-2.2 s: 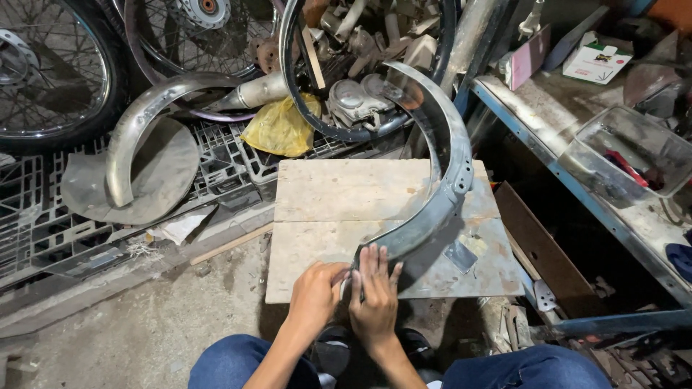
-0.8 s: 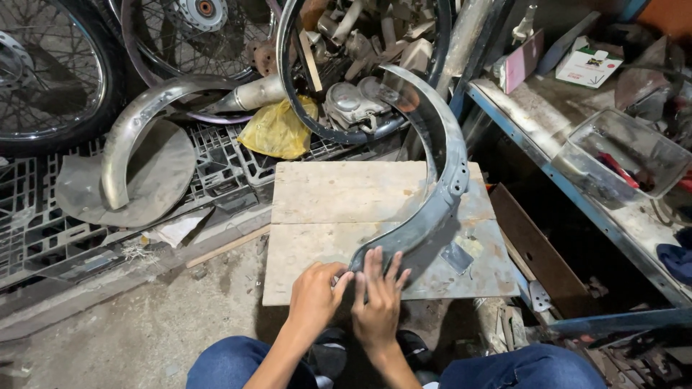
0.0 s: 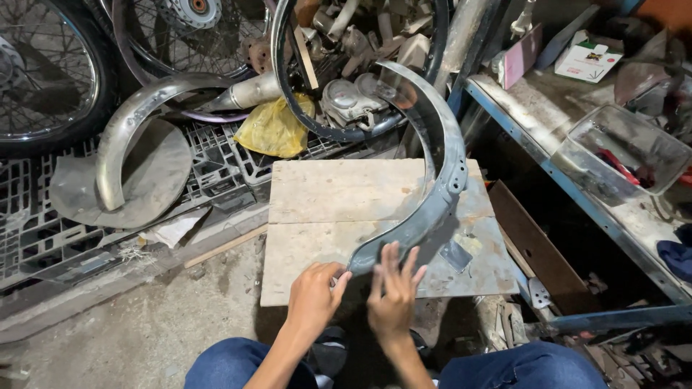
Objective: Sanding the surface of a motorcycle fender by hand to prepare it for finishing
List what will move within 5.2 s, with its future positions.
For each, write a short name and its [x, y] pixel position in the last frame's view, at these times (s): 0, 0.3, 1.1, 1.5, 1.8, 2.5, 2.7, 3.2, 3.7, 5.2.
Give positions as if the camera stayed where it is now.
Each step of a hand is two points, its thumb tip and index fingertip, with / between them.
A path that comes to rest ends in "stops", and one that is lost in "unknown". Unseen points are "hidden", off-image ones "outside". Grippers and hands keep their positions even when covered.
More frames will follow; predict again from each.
small dark sandpaper piece: [388, 250] [401, 238] [377, 262] [402, 233] [389, 255] [393, 251] [411, 232] [406, 236] [387, 255] [411, 221]
right hand: [375, 269]/[386, 245] [387, 255]/[402, 233] [361, 284]/[376, 260] [388, 251]/[404, 228] [375, 274]/[388, 249] [378, 270]/[393, 244] [397, 248]/[413, 227] [391, 252]/[406, 231] [370, 275]/[386, 251] [401, 237]/[413, 218]

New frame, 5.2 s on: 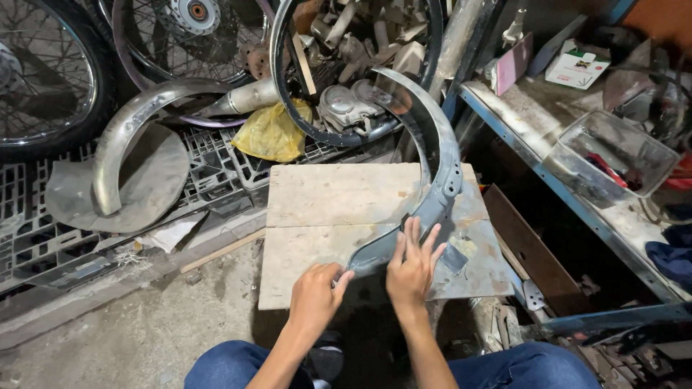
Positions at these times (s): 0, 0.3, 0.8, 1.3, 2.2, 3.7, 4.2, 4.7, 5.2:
small dark sandpaper piece: [408, 223] [381, 251] [402, 230] [416, 222] [391, 255] [406, 238] [379, 259] [389, 249] [411, 232]
right hand: [397, 239]/[409, 220] [367, 272]/[378, 248] [389, 246]/[403, 226] [407, 235]/[418, 217] [376, 274]/[390, 250] [393, 253]/[407, 231] [363, 281]/[377, 256] [373, 268]/[389, 242] [396, 246]/[413, 228]

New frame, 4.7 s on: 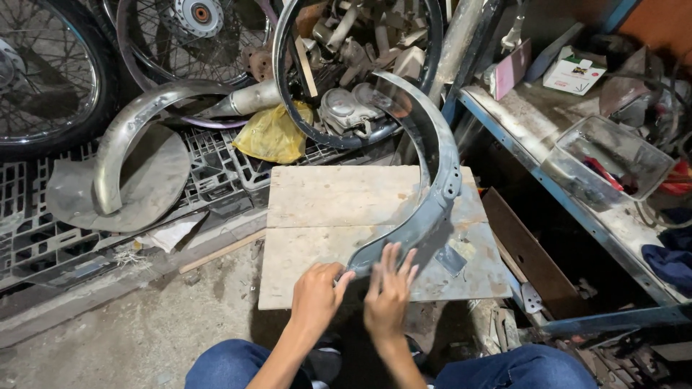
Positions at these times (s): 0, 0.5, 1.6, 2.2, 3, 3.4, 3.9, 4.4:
small dark sandpaper piece: [389, 250] [411, 234] [405, 242] [392, 251] [388, 241] [383, 252] [373, 269] [374, 262]
right hand: [373, 269]/[389, 243] [396, 247]/[413, 229] [393, 260]/[406, 238] [381, 269]/[392, 246] [376, 263]/[389, 240] [373, 273]/[383, 249] [361, 292]/[371, 268] [361, 282]/[372, 259]

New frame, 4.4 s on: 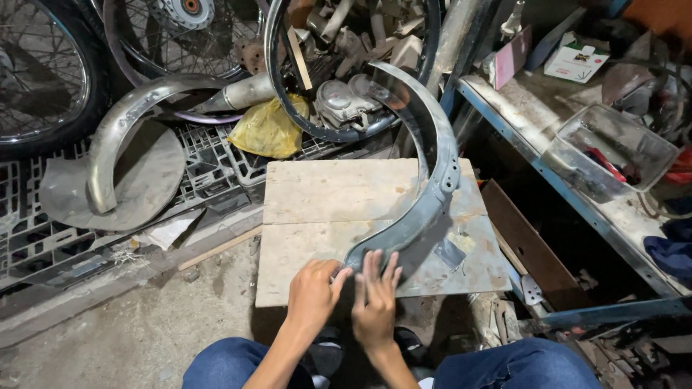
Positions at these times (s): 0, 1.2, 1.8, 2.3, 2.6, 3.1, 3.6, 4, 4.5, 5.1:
small dark sandpaper piece: [371, 257] [396, 237] [402, 227] [410, 217] [383, 246] [410, 223] [421, 208] [399, 232] [405, 222] [408, 217]
right hand: [359, 278]/[369, 254] [384, 251]/[397, 228] [390, 241]/[403, 220] [402, 231]/[412, 213] [371, 268]/[381, 243] [397, 235]/[410, 215] [413, 216]/[423, 202] [388, 249]/[397, 226] [394, 236]/[406, 215] [397, 229]/[410, 209]

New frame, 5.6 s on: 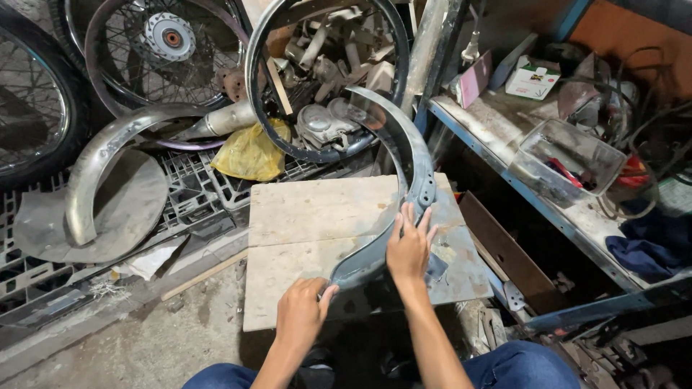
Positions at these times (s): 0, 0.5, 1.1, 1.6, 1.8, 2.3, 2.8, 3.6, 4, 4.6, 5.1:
small dark sandpaper piece: [404, 209] [395, 220] [390, 231] [389, 242] [399, 218] [389, 240] [394, 236] [393, 241] [402, 232] [403, 233] [413, 220]
right hand: [396, 217]/[406, 204] [389, 230]/[398, 214] [381, 243]/[390, 224] [376, 261]/[387, 237] [389, 227]/[400, 211] [378, 256]/[388, 236] [382, 250]/[393, 230] [382, 257]/[392, 237] [388, 242]/[404, 224] [392, 241]/[404, 224] [404, 224]/[412, 212]

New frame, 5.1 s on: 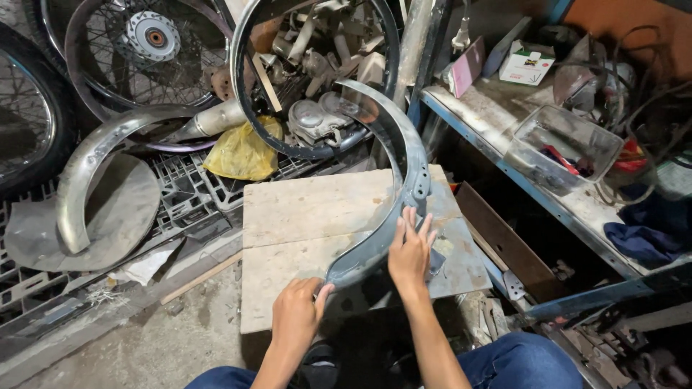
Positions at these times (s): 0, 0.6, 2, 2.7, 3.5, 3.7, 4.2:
small dark sandpaper piece: [409, 214] [409, 213] [400, 223] [391, 237] [380, 255] [393, 236] [384, 246]
right hand: [400, 219]/[407, 207] [401, 220]/[409, 206] [387, 233]/[400, 217] [378, 250]/[389, 228] [365, 275]/[377, 251] [380, 251]/[391, 229] [373, 266]/[382, 242]

